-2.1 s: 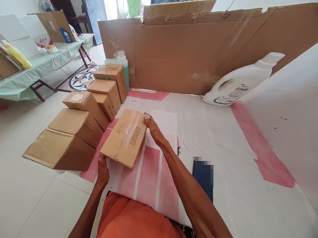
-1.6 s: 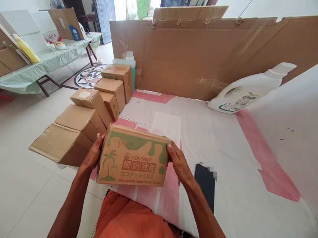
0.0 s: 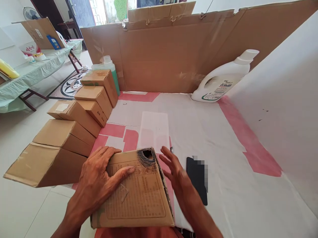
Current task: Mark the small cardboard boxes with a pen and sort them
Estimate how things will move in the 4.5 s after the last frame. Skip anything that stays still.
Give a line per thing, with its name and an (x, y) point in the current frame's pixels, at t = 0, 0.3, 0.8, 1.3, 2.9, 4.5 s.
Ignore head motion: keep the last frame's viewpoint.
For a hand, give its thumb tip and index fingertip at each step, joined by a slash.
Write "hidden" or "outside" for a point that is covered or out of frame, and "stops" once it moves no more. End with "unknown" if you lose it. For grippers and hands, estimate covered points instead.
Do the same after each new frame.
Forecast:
green-printed coconut cardboard box: (133, 190) (149, 184) (161, 191) (170, 187) (182, 176) (178, 196)
left hand: (132, 165)/(122, 158) (141, 161)/(134, 152) (142, 176)/(138, 150) (160, 180)/(164, 151) (169, 172)/(180, 158) (165, 185)/(160, 154)
right hand: (174, 166)/(161, 149) (177, 178)/(168, 151) (170, 172)/(159, 155) (173, 169)/(180, 154) (179, 169)/(188, 154) unknown

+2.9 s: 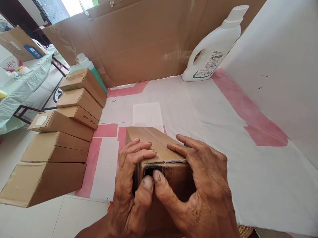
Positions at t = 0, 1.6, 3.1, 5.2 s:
green-printed coconut cardboard box: (159, 175) (158, 197) (146, 188) hidden
left hand: (145, 173)/(156, 155) (144, 186)/(137, 154) (140, 185)/(126, 144) unknown

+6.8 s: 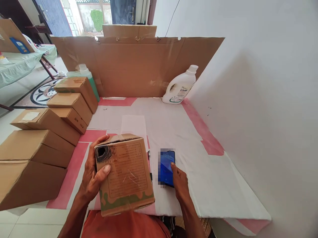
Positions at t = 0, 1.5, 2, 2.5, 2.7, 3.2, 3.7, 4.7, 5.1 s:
green-printed coconut cardboard box: (124, 174) (129, 171) (127, 172) (130, 143) (159, 125) (208, 107) (206, 99) (205, 93) (191, 98)
black smartphone: (167, 168) (164, 155) stops
right hand: (172, 162)/(179, 175) (158, 144)/(143, 131) (159, 157)/(156, 136) (145, 138)/(139, 135) (172, 129)/(167, 124) (211, 115)/(211, 113) (194, 114)/(203, 114) (187, 110)/(189, 110) unknown

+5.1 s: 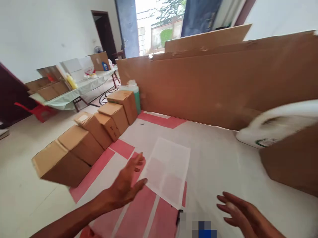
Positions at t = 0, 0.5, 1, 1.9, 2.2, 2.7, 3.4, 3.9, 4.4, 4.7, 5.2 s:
small plain cardboard box: (60, 167) (60, 167) (17, 178) (125, 189) (117, 220) (120, 202) outside outside outside hidden hidden
left hand: (149, 180)/(146, 153) (22, 157)/(35, 155) unknown

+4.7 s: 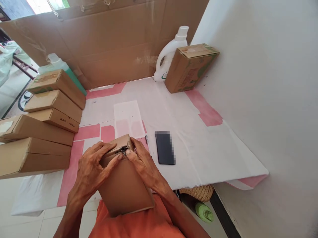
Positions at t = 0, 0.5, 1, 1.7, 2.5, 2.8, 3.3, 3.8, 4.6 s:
clear pen with black grip: (147, 141) (146, 145) (162, 151) (169, 160) (139, 129) (139, 131) (140, 135) stops
black smartphone: (165, 147) (165, 147) (165, 147) (165, 147) (165, 147) (165, 147) (163, 148) (160, 161) (142, 172)
left hand: (120, 153)/(118, 145) (125, 152)/(121, 142) (132, 154)/(125, 143) (135, 157)/(127, 147) (130, 157)/(124, 145) (128, 155)/(124, 143) (131, 154)/(126, 144) (129, 156)/(124, 148) (122, 154)/(122, 147)
right hand: (128, 148)/(126, 139) (148, 155)/(149, 157) (146, 146)/(142, 145) (147, 153)/(144, 154) (141, 137)/(143, 134) (141, 141)/(144, 138) (158, 156)/(168, 152) (159, 170)/(149, 162) (153, 160)/(128, 170)

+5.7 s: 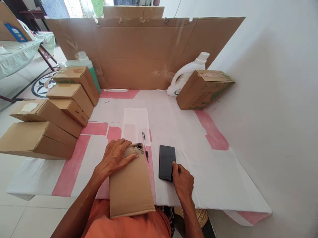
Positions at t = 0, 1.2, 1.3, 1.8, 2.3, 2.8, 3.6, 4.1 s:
small plain cardboard box: (130, 182) (105, 158) (106, 152) (116, 135) (206, 111) (218, 103) hidden hidden
left hand: (135, 154)/(132, 146) (93, 168)/(95, 172) (91, 163)/(97, 168) (117, 150)/(114, 147) (190, 119)/(183, 110) (204, 113)/(193, 105) unknown
right hand: (174, 162)/(175, 174) (131, 162)/(133, 142) (132, 157)/(132, 142) (130, 150)/(138, 131) (207, 121)/(205, 117) (217, 113)/(215, 112) unknown

